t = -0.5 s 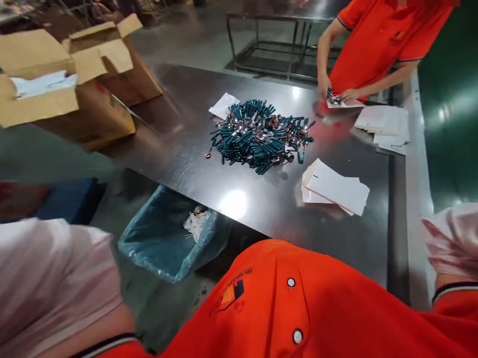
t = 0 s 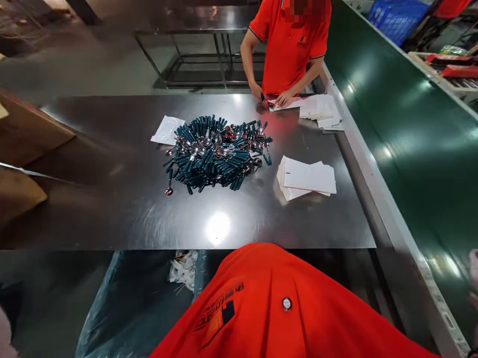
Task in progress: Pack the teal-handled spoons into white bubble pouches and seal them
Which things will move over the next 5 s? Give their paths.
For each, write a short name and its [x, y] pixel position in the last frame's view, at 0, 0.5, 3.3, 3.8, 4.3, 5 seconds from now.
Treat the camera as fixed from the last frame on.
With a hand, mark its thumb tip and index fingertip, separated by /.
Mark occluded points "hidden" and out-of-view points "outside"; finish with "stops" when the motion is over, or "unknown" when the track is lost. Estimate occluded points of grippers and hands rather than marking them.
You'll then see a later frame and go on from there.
bunch of teal-handled spoons: hidden hidden [243, 208] [242, 208] [237, 193] [219, 203]

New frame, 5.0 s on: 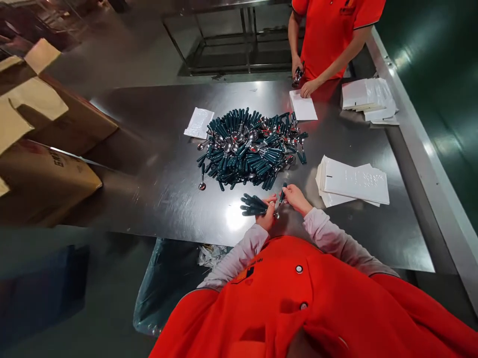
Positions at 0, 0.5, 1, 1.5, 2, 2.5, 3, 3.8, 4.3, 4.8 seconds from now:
bunch of teal-handled spoons: [258, 207] [264, 197] [293, 198] [274, 211] [262, 216] [256, 216] [252, 190] hidden hidden hidden
white bubble pouch: [356, 181] [356, 181] [356, 181] [357, 181] [307, 211] [311, 211] [285, 229] [275, 221] [274, 219] [274, 226]
single teal-handled spoon: [282, 198] [277, 191] [273, 185] stops
left hand: [276, 201]/[272, 207] [277, 215]/[270, 214] [295, 215]/[292, 203] [276, 220]/[277, 214] [265, 218]/[263, 213] [271, 220]/[271, 209] [281, 206]/[287, 198] [265, 203]/[265, 202] [226, 192]/[229, 193] [240, 228]/[237, 221]
right hand: [282, 188]/[283, 191] [273, 191]/[269, 177] [285, 195]/[291, 186] [329, 177]/[331, 174] [281, 212]/[280, 212] [277, 218]/[275, 217] [257, 199]/[255, 200] [280, 207]/[275, 203] [279, 202]/[277, 200] [281, 211]/[280, 209]

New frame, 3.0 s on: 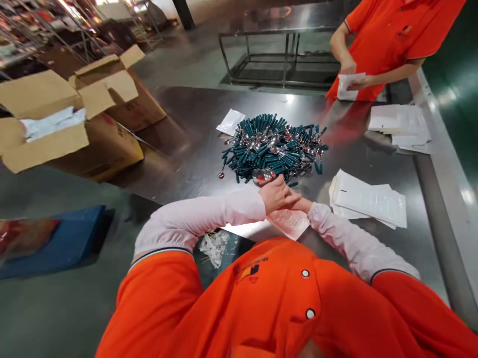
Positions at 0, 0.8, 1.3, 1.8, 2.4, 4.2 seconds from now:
white bubble pouch: [288, 218] [279, 213] [279, 211] [279, 216] [282, 220] [197, 192]
left hand: [288, 198]/[295, 192] [274, 196]/[274, 196] [241, 178]/[244, 181] [246, 214]/[245, 209] [269, 202]/[270, 202] [284, 152]/[288, 148]
right hand: [267, 190]/[266, 191] [287, 201]/[283, 199] [287, 197]/[286, 197] [287, 205]/[287, 206] [300, 207]/[295, 205] [295, 210]/[294, 215]

